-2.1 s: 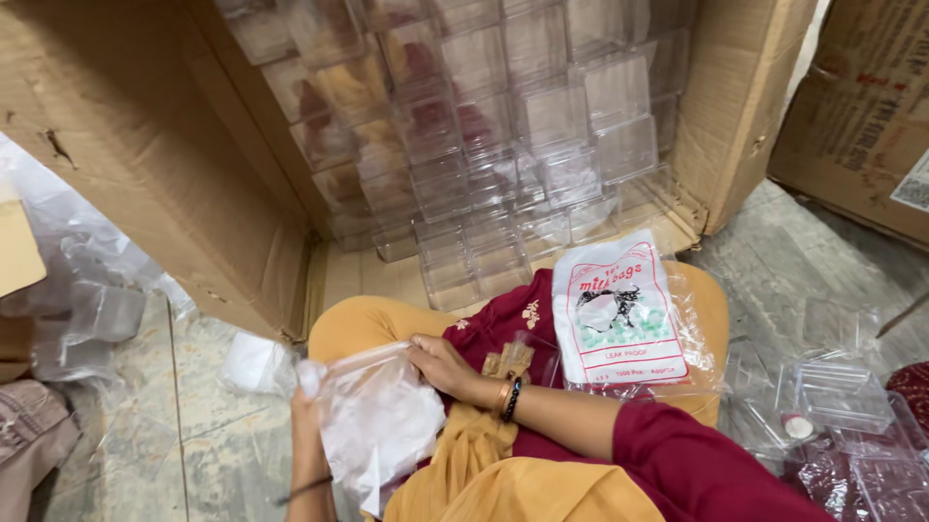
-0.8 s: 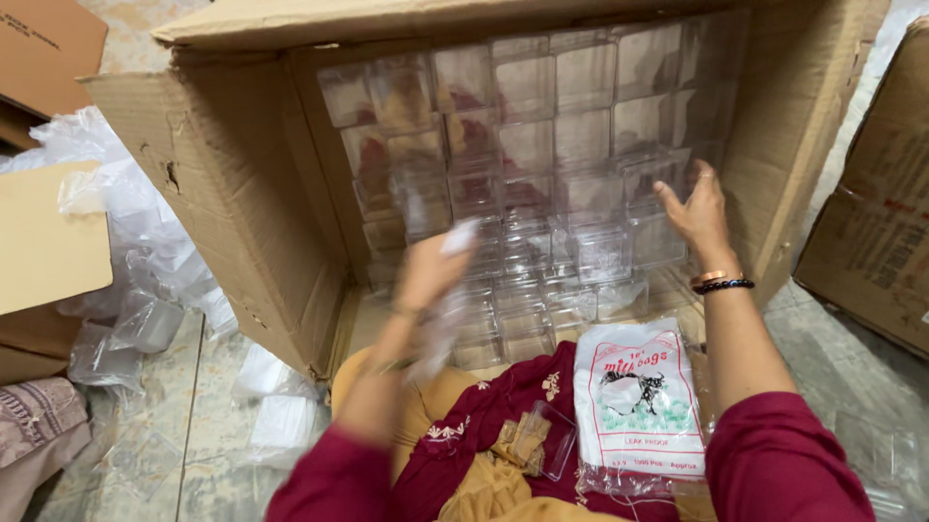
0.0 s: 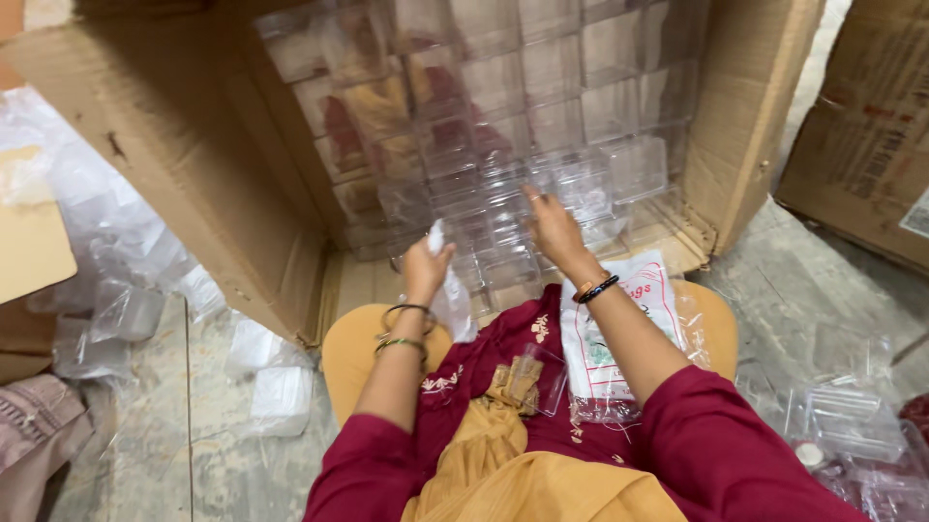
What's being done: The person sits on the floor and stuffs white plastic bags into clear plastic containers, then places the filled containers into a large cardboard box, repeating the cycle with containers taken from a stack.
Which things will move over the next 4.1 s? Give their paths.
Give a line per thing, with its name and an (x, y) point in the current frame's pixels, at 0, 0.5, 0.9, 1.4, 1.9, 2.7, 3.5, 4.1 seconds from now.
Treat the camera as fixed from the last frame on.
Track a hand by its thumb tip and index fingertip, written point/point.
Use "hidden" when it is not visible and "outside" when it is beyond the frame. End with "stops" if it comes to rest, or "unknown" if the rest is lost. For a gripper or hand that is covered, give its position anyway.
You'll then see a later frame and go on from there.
bunch of white plastic bags: (451, 290) (477, 283) (500, 320) (519, 339) (509, 362) (498, 371) (466, 376) (457, 277)
clear plastic container: (508, 200) (465, 212) (465, 212) (465, 212) (465, 212) (465, 212) (465, 212) (461, 224)
left hand: (454, 244)/(440, 243) (454, 249)/(457, 234) (484, 288)/(480, 288) (501, 303)/(497, 283) (489, 302)/(489, 290) (455, 320)/(464, 334) (442, 328)/(451, 318) (424, 196)/(438, 195)
right hand: (522, 223)/(521, 185) (487, 286)/(485, 262) (518, 273)/(517, 265) (531, 288)/(529, 283) (523, 297)/(521, 295) (526, 286)/(526, 295) (525, 305)/(519, 297) (489, 202)/(489, 192)

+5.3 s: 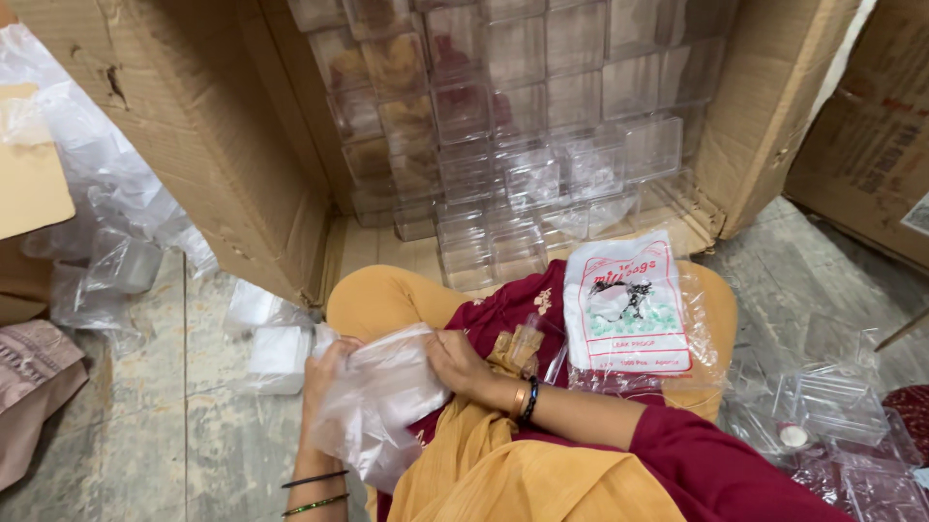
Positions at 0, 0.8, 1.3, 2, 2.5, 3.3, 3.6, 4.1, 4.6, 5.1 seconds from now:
bunch of white plastic bags: (370, 423) (377, 486) (294, 418) (439, 265) (483, 293) (513, 250) (506, 262) (473, 373) (312, 452) (270, 330)
clear plastic container: (389, 370) (418, 421) (262, 353) (256, 322) (256, 322) (256, 322) (256, 322) (256, 322) (256, 322) hidden
clear plastic container: (531, 174) (531, 174) (531, 174) (531, 174) (531, 174) (522, 196) (519, 202) (485, 317) (289, 375) (292, 362)
clear plastic container: (592, 164) (592, 164) (592, 164) (592, 164) (592, 164) (592, 164) (592, 164) (592, 164) (586, 164) (502, 194)
left hand: (353, 352)/(361, 347) (389, 400)/(397, 399) (259, 358)/(283, 368) (395, 228)/(413, 213) (468, 259)/(469, 266) (499, 179)/(501, 173) (496, 175)/(503, 179) (441, 332)/(469, 315) (262, 375)/(273, 392) (246, 305)/(228, 314)
right hand: (427, 334)/(427, 357) (403, 333)/(400, 347) (420, 312)/(433, 315) (453, 304)/(464, 271) (506, 246)/(504, 257) (556, 162)/(561, 164) (552, 166)/(552, 187) (461, 267)/(455, 265) (566, 182)/(615, 143) (480, 211)/(510, 163)

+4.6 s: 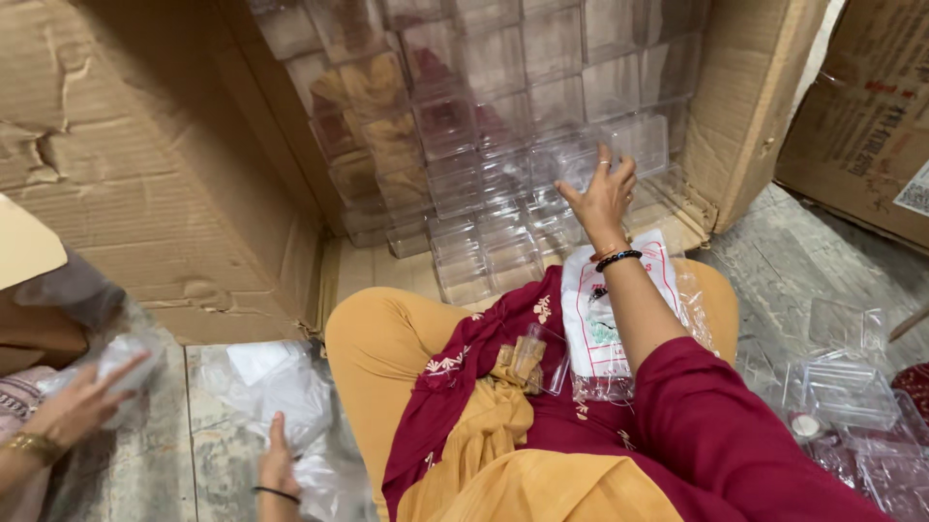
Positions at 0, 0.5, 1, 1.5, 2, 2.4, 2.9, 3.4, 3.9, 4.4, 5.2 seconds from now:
bunch of white plastic bags: (327, 479) (274, 360) (465, 285) (493, 314) (502, 321) (474, 306) (496, 278) (460, 403) (324, 431) (398, 282) (484, 298)
clear plastic container: (298, 403) (296, 396) (291, 373) (291, 373) (291, 373) (291, 373) hidden hidden hidden hidden hidden
clear plastic container: (578, 167) (495, 204) (494, 205) (494, 205) (494, 205) (494, 205) (495, 236) (479, 367) (294, 375) (300, 351) (300, 351)
clear plastic container: (642, 145) (642, 145) (642, 145) (642, 145) (642, 145) (642, 145) (642, 145) (642, 145) (612, 152) (486, 210) (492, 205)
left hand: (271, 405)/(283, 420) (249, 337)/(232, 347) (449, 250)/(447, 227) (470, 262)/(474, 264) (476, 266)/(484, 293) (442, 248)/(453, 243) (455, 205)/(464, 216) (429, 377)/(452, 367) (282, 363)/(301, 396) (341, 242)/(378, 225) (461, 252)/(463, 250)
right hand: (560, 187)/(605, 144) (475, 223)/(501, 173) (490, 253)/(482, 247) (501, 251)/(498, 254) (509, 256)/(506, 264) (526, 238)/(521, 228) (511, 196)/(514, 212) (450, 309)/(460, 311) (588, 175)/(641, 120) (460, 228)/(491, 174) (496, 255)/(489, 259)

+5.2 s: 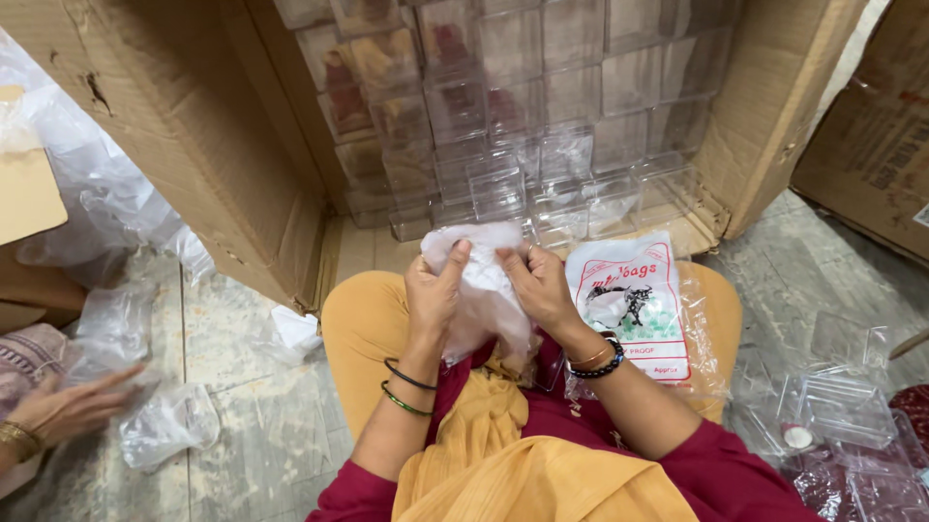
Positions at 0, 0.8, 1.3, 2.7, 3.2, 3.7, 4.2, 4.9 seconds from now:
bunch of white plastic bags: (482, 290) (494, 302) (460, 343) (312, 425) (274, 334) (469, 263) (470, 305) (456, 348)
clear plastic container: (498, 196) (498, 196) (498, 196) (253, 373) (241, 359) (225, 341) stops
left hand: (462, 241)/(464, 239) (478, 269)/(468, 270) (417, 264)/(430, 265) (225, 390)/(265, 374) (229, 297)/(240, 294) (455, 246)/(452, 239) (461, 268)/(458, 269) (417, 313)/(424, 316)
right hand: (497, 247)/(490, 251) (507, 257)/(504, 262) (525, 257)/(521, 249) (431, 293)/(435, 295) (503, 251)/(515, 233) (474, 270)/(477, 247) (485, 276)/(482, 275) (506, 284)/(504, 283)

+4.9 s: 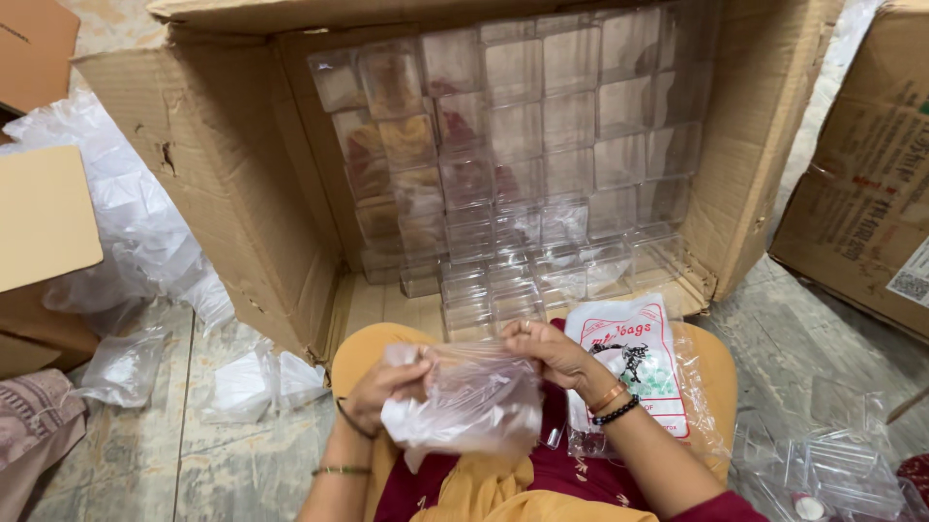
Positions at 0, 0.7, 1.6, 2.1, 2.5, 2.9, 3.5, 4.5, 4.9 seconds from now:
bunch of white plastic bags: (462, 403) (450, 362) (457, 364) (380, 472) (402, 466) (395, 466) (393, 480) (393, 493) outside
clear plastic container: (464, 278) (471, 298) (472, 306) (363, 387) (384, 370) (383, 365) (371, 382) (378, 403) (317, 466)
left hand: (426, 366)/(432, 370) (445, 319)/(443, 312) (456, 291)/(454, 299) (330, 391)/(343, 397) (348, 388)/(354, 385) (344, 395)/(351, 399) (355, 404)/(344, 377) (371, 425)/(370, 411) (298, 455)/(343, 480)
right hand: (511, 341)/(509, 340) (497, 325)/(501, 311) (500, 311)/(497, 316) (408, 376)/(412, 377) (432, 363)/(429, 365) (434, 364)/(431, 366) (418, 374)/(427, 379) (391, 408)/(394, 372) (467, 382)/(471, 361)

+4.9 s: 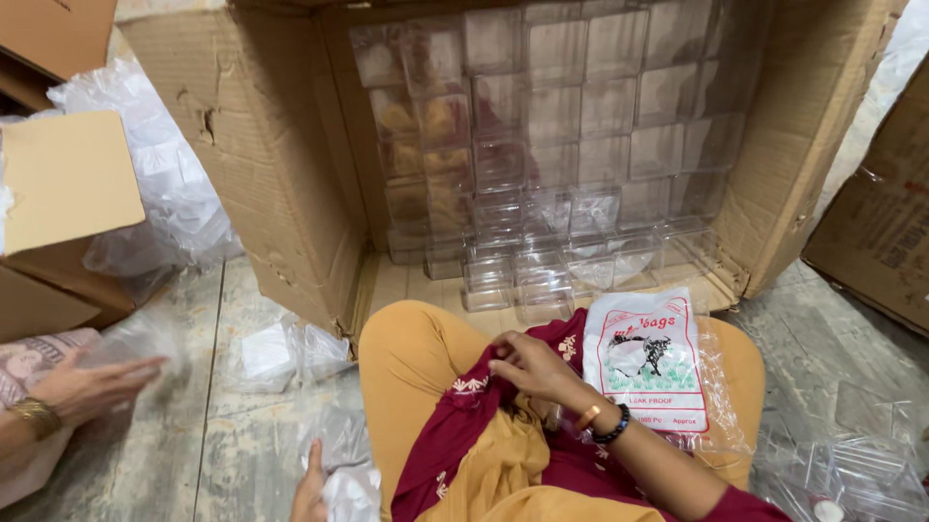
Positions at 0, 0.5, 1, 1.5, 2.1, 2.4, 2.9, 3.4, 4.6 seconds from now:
bunch of white plastic bags: (353, 496) (408, 354) (517, 305) (509, 353) (515, 386) (519, 394) (517, 404) (533, 351) (437, 469)
clear plastic container: hidden hidden hidden hidden (550, 297) (550, 297) (550, 297) (544, 307) (452, 415)
left hand: (321, 428)/(363, 455) (370, 299)/(384, 280) (492, 269)/(494, 259) (504, 320)/(496, 310) (507, 328)/(506, 338) (504, 336)/(508, 348) (488, 351)/(495, 353) (515, 282)/(519, 287) (413, 423)/(435, 420)
right hand: (492, 365)/(496, 345) (462, 350)/(470, 294) (521, 298)/(521, 281) (523, 318)/(518, 318) (523, 333)/(520, 340) (533, 332)/(530, 339) (575, 342)/(571, 341) (576, 296)/(561, 307) (441, 368)/(434, 378)

